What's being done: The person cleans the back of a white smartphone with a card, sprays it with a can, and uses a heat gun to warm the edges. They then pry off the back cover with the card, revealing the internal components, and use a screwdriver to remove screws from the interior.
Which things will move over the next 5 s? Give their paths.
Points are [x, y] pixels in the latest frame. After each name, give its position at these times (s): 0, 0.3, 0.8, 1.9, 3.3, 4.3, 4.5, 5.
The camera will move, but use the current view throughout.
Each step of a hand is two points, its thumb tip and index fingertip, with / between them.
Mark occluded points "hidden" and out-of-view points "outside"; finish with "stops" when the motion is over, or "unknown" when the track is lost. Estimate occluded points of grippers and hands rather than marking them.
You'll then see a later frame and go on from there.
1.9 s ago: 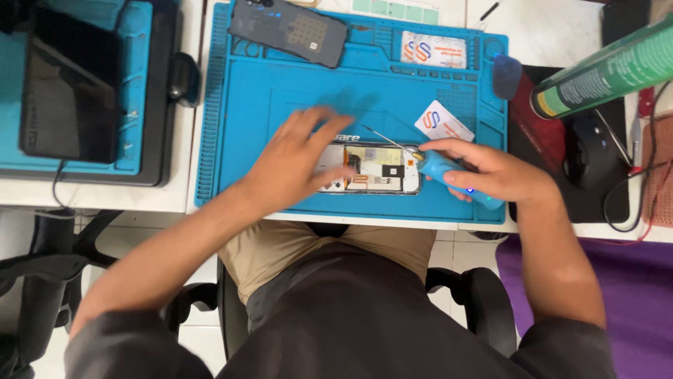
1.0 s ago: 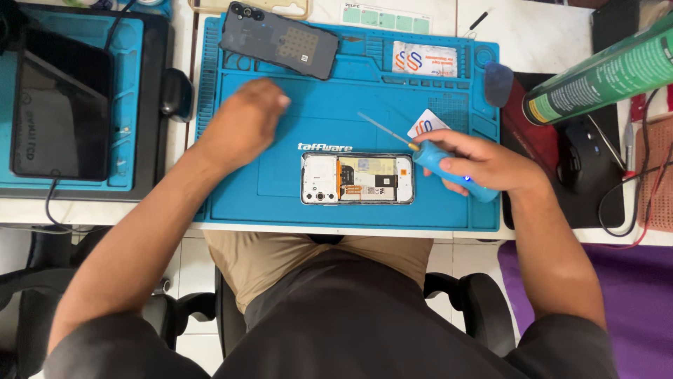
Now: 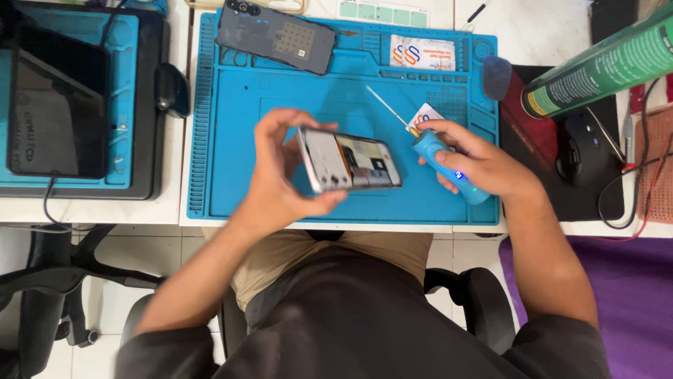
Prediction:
opened smartphone with white interior: [350, 161] [322, 150] [324, 142] [327, 145] [335, 151] [342, 174] stops
blue electric rotary tool with metal rod: [443, 161] [439, 173] [404, 227] [407, 230] [411, 223] [433, 212] [437, 209] [443, 205]
left hand: [340, 195]/[300, 114] [280, 96]/[330, 87] [265, 101]/[343, 87] [269, 103]/[354, 93] [282, 105]/[366, 102] [306, 115]/[366, 97] [311, 118]/[370, 104] [312, 118]/[371, 106]
right hand: [437, 159]/[418, 129] [442, 165]/[425, 133] [409, 224]/[388, 188] [412, 229]/[395, 190] [417, 221]/[402, 180] [434, 217]/[418, 176] [437, 214]/[421, 175] [443, 213]/[426, 171]

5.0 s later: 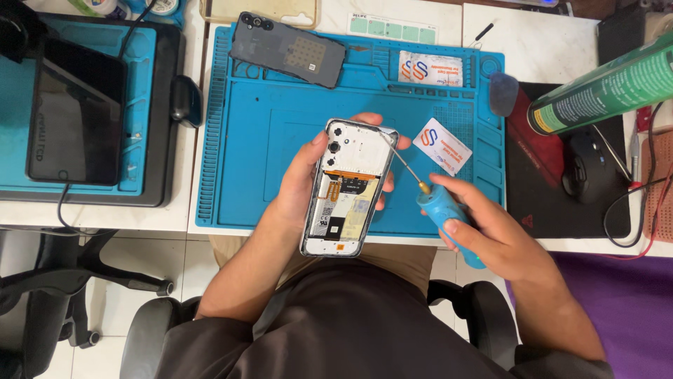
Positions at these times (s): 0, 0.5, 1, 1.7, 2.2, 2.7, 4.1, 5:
opened smartphone with white interior: [348, 187] [347, 187] [349, 189] [350, 190] [350, 192] [346, 189] [353, 198] [356, 200]
blue electric rotary tool with metal rod: [448, 218] [445, 212] [444, 204] [451, 187] [447, 184] [462, 189] [457, 180] [458, 178]
left hand: [321, 131]/[379, 119] [322, 130]/[379, 117] [329, 133]/[384, 121] [334, 132]/[388, 125] [335, 134]/[390, 127] [325, 128]/[381, 118] [341, 137]/[396, 131] [345, 134]/[402, 135]
right hand: [448, 226]/[432, 183] [444, 221]/[429, 178] [445, 216]/[429, 173] [454, 206]/[439, 160] [449, 205]/[434, 158] [465, 209]/[452, 164] [459, 200]/[443, 152] [461, 199]/[443, 151]

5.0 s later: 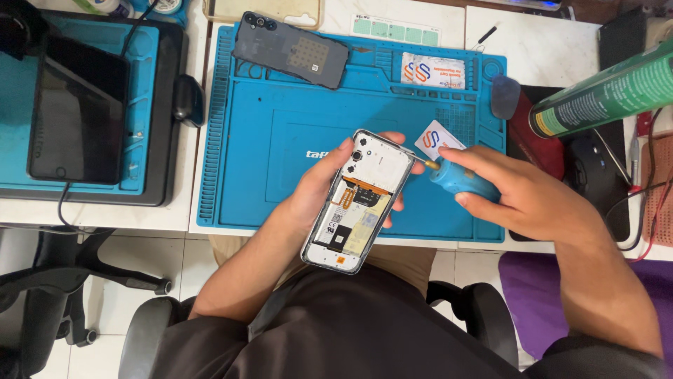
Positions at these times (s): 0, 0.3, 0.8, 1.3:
opened smartphone with white interior: [357, 201] [360, 211] [359, 176] [295, 170]
blue electric rotary tool with metal rod: [459, 180] [487, 143] [457, 154] [428, 218]
left hand: [347, 135]/[403, 137] [360, 144]/[410, 161] [351, 162]/[389, 150] [363, 187]/[332, 130]
right hand: [461, 201]/[444, 153] [462, 173]/[453, 117] [431, 164]/[437, 123] [440, 214]/[409, 185]

